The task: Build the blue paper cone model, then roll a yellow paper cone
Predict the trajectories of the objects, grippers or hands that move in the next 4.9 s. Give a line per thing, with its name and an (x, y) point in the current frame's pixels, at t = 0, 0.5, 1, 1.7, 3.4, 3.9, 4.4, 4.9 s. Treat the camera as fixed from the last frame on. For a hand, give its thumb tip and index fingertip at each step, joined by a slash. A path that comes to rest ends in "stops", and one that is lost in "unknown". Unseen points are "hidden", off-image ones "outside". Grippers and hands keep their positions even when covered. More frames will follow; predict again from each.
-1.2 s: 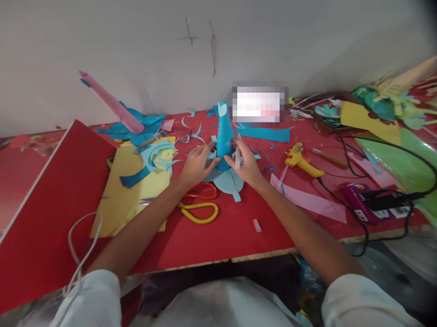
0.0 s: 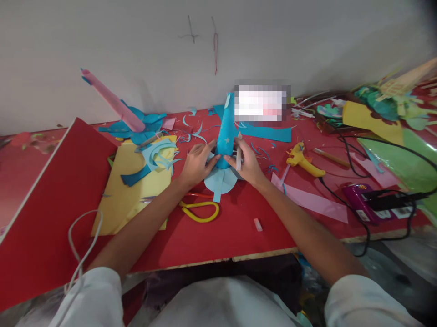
blue paper cone model with flower base: (225, 145) (226, 144) (225, 144) (226, 144) (191, 137) (182, 134) (182, 137) (178, 131)
left hand: (220, 157)/(218, 143) (220, 159)/(221, 156) (218, 158)/(220, 160) (219, 159)/(223, 158) (200, 142)/(178, 117) (191, 136)/(188, 144) (201, 157)/(201, 155) (187, 148)/(186, 138)
right hand: (223, 158)/(226, 140) (222, 160)/(227, 140) (221, 160)/(226, 141) (222, 160)/(227, 141) (228, 153)/(226, 144) (226, 154)/(224, 148) (225, 155)/(224, 149) (225, 156)/(224, 151)

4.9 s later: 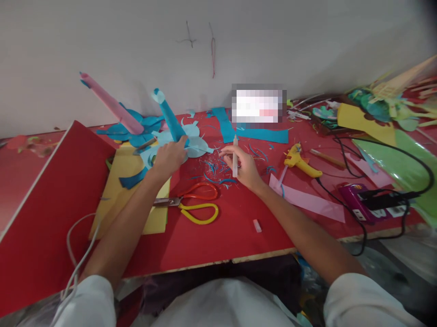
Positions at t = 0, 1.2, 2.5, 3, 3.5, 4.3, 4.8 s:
white glue pen: (235, 158) (232, 161) (249, 154) (223, 142) (238, 145) (231, 151) (232, 155)
left hand: (186, 150)/(185, 140) (191, 156)/(185, 154) (235, 172)/(229, 180) (226, 160)/(223, 172) (220, 157)/(217, 176) (224, 162)/(224, 176) (213, 185)/(219, 192)
right hand: (224, 158)/(222, 153) (223, 161)/(220, 158) (237, 148)/(242, 154) (226, 164)/(212, 155) (231, 160)/(224, 154) (233, 161)/(226, 157) (207, 191)/(209, 187)

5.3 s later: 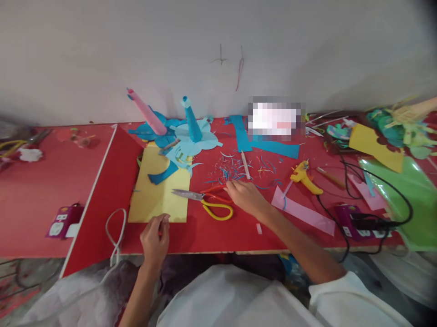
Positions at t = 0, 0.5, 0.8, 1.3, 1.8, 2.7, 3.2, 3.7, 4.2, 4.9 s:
scissors with red and yellow handles: (206, 199) (227, 181) stops
yellow paper sheet: (161, 186) (161, 186) (161, 186) (161, 186) (161, 186) (161, 186) (157, 187) (157, 186) (157, 191) (174, 222)
left hand: (165, 217)/(169, 216) (183, 210)/(186, 194) (180, 216)/(188, 196) (178, 215)/(190, 197) (183, 207)/(193, 190) (183, 206)/(194, 188) (175, 203)/(180, 182) (152, 207)/(146, 216) (124, 203)/(119, 221) (200, 226)/(203, 229)
right hand: (227, 189)/(230, 189) (254, 189)/(255, 191) (264, 207)/(264, 209) (262, 209)/(259, 211) (261, 209)/(260, 211) (262, 205)/(260, 207) (264, 205)/(261, 205) (263, 204)/(261, 205) (265, 203)/(263, 207) (204, 216)/(201, 196)

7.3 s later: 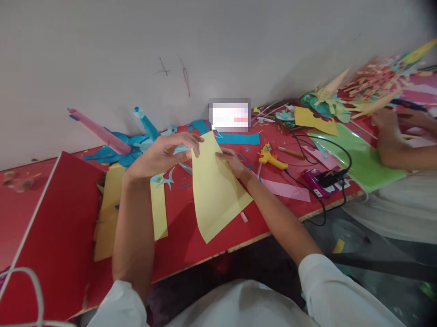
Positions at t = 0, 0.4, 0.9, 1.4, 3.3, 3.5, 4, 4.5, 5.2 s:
yellow paper sheet: (215, 188) (213, 187) (213, 187) (216, 187) (213, 188) (214, 190) (214, 191) (208, 197) (216, 199)
left hand: (196, 154)/(194, 157) (198, 152)/(191, 157) (196, 140)/(193, 146) (189, 140)/(186, 146) (198, 137)/(193, 129) (205, 142)/(199, 134) (206, 141)/(206, 139) (206, 150)/(207, 140) (210, 150)/(213, 142)
right hand: (215, 154)/(211, 154) (214, 153)/(214, 156) (214, 155)/(219, 160) (208, 168)/(199, 151) (208, 162)/(198, 155) (204, 171)/(198, 157) (200, 172)/(198, 160) (210, 160)/(206, 148) (213, 156)/(217, 161)

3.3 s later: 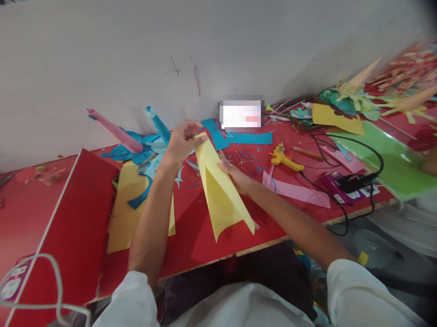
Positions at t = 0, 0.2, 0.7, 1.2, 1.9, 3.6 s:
yellow paper sheet: (222, 189) (222, 191) (223, 192) (216, 198) (224, 200) (231, 206)
left hand: (208, 135)/(202, 128) (214, 141)/(208, 133) (215, 140)/(215, 138) (215, 149)/(216, 139) (219, 149)/(223, 141) (222, 144)/(222, 136)
right hand: (217, 162)/(207, 154) (213, 171)/(207, 156) (209, 172)/(207, 159) (219, 160)/(215, 148) (222, 155)/(227, 161) unknown

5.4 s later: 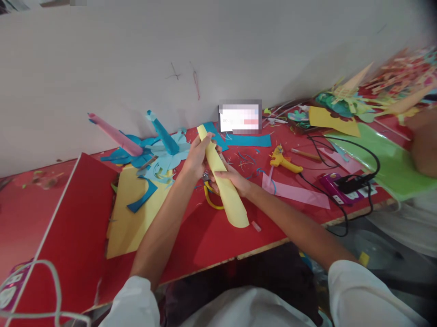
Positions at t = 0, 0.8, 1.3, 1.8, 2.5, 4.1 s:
yellow paper sheet: (224, 178) (210, 169) (190, 153) (191, 154) (187, 152) (198, 159)
left hand: (213, 131)/(212, 136) (179, 123)/(177, 137) (139, 126)/(145, 137) (140, 128)/(148, 139) (137, 122)/(145, 134) (164, 119)/(169, 133)
right hand: (213, 174)/(212, 166) (221, 157)/(212, 164) (232, 153)/(231, 160) (226, 162)/(227, 165) (218, 167)/(218, 163) (215, 163)/(209, 166)

